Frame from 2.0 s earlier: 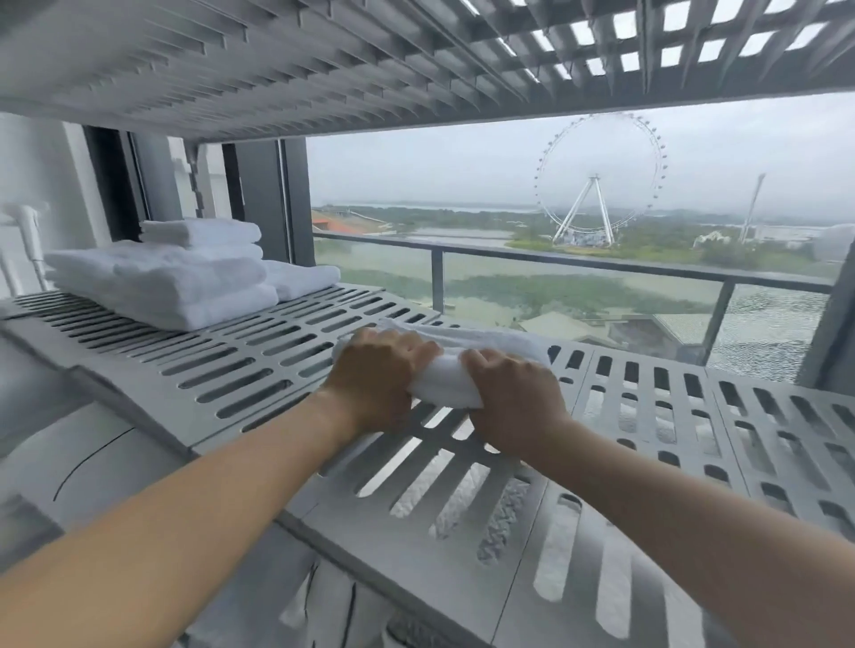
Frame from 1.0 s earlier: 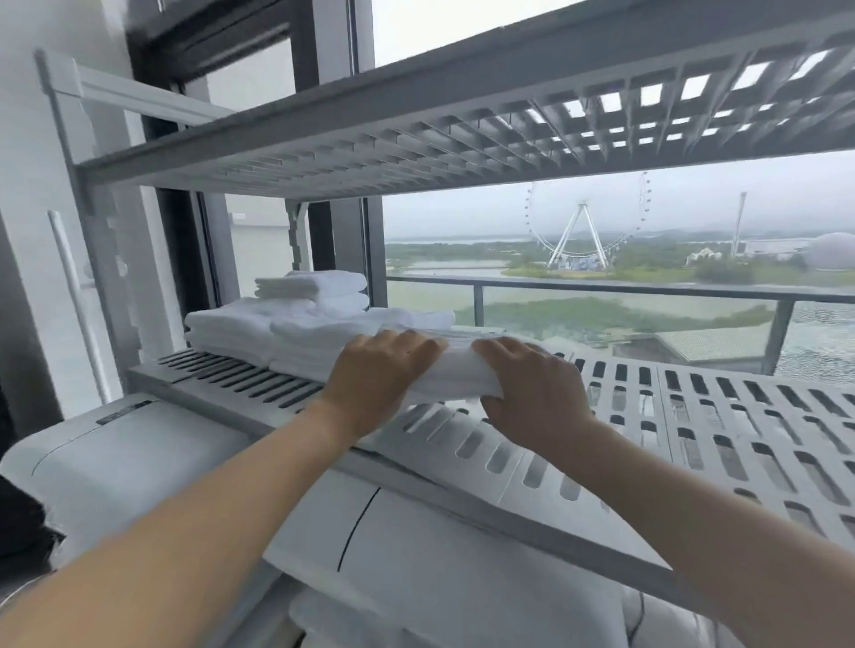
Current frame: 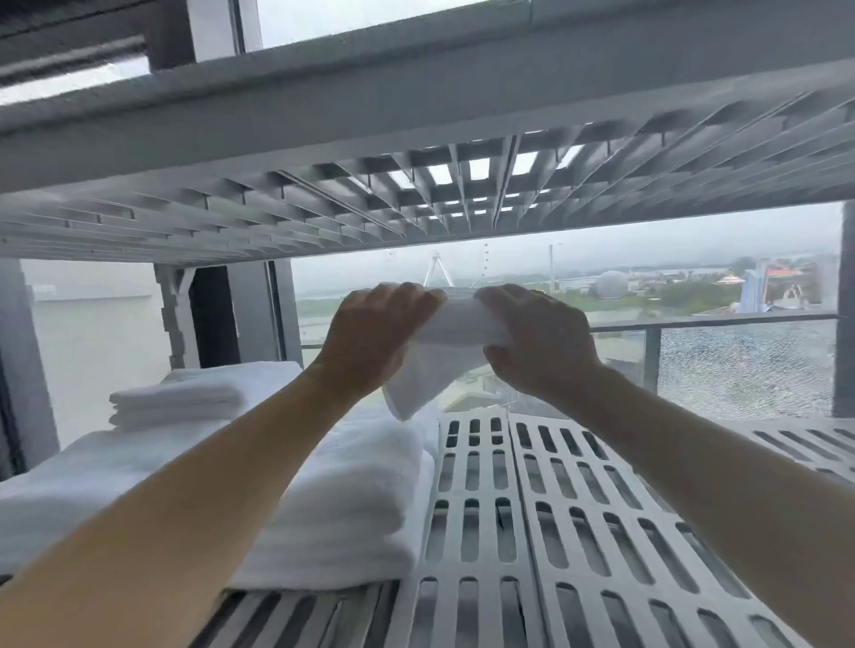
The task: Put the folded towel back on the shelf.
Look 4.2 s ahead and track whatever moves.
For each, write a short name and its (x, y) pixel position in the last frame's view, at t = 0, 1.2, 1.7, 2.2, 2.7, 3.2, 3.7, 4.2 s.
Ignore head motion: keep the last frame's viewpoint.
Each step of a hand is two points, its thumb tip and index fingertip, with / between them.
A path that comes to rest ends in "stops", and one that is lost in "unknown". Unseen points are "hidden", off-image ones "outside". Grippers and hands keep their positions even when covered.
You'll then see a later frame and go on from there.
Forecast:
small folded white towel: (452, 334) (358, 342) (364, 393) (363, 402) (371, 400) (380, 408) (382, 414) (388, 407)
left hand: (399, 332)/(434, 294) (325, 334)/(347, 315) (327, 392)/(348, 367) (331, 424)/(344, 396) (357, 397)/(379, 386) (388, 382)/(389, 375) (382, 395)/(380, 370) (379, 389)/(389, 382)
right hand: (492, 341)/(480, 300) (385, 341)/(378, 315) (390, 401)/(380, 377) (399, 436)/(377, 395) (391, 381)/(387, 381) (385, 374)/(378, 377) (387, 390)/(385, 376) (437, 381)/(399, 377)

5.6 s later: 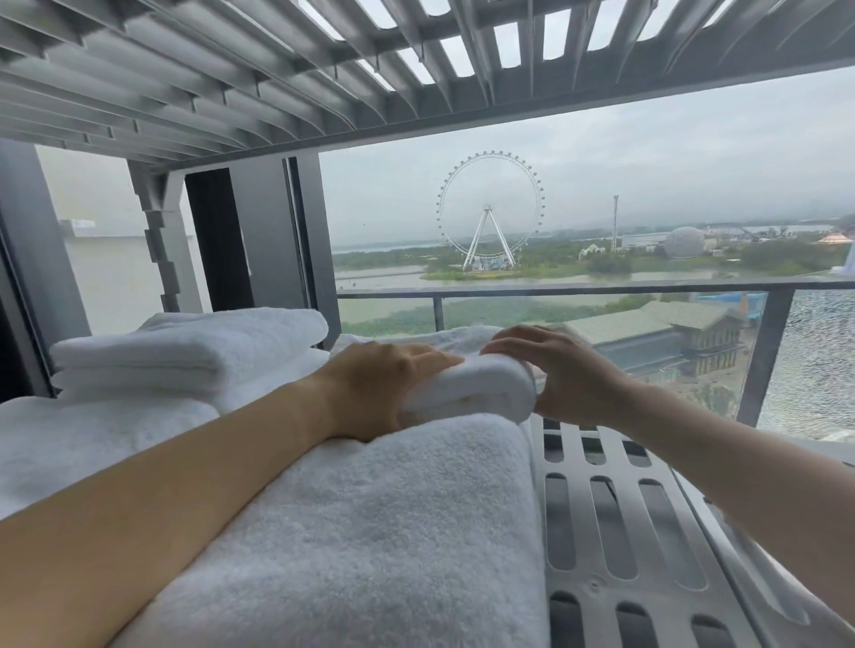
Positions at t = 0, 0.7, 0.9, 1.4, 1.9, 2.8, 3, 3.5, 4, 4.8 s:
small folded white towel: (452, 378) (440, 374) (438, 371) (447, 376) (448, 373) (438, 387) (439, 391) (432, 377) (411, 357) (411, 357)
left hand: (438, 417)/(470, 354) (383, 406)/(424, 350) (374, 407)/(415, 352) (382, 422)/(427, 368) (450, 344)/(442, 334) (441, 359)/(433, 345) (432, 373)/(423, 349) (428, 369)/(436, 360) (392, 374)/(408, 368) outside/(302, 541)
right hand: (494, 404)/(477, 353) (511, 392)/(492, 352) (511, 390)/(489, 353) (527, 376)/(505, 331) (496, 337)/(510, 351) (451, 348)/(446, 342) (444, 360)/(444, 344) (435, 368)/(442, 368) (415, 369)/(437, 388) (318, 590)/(344, 505)

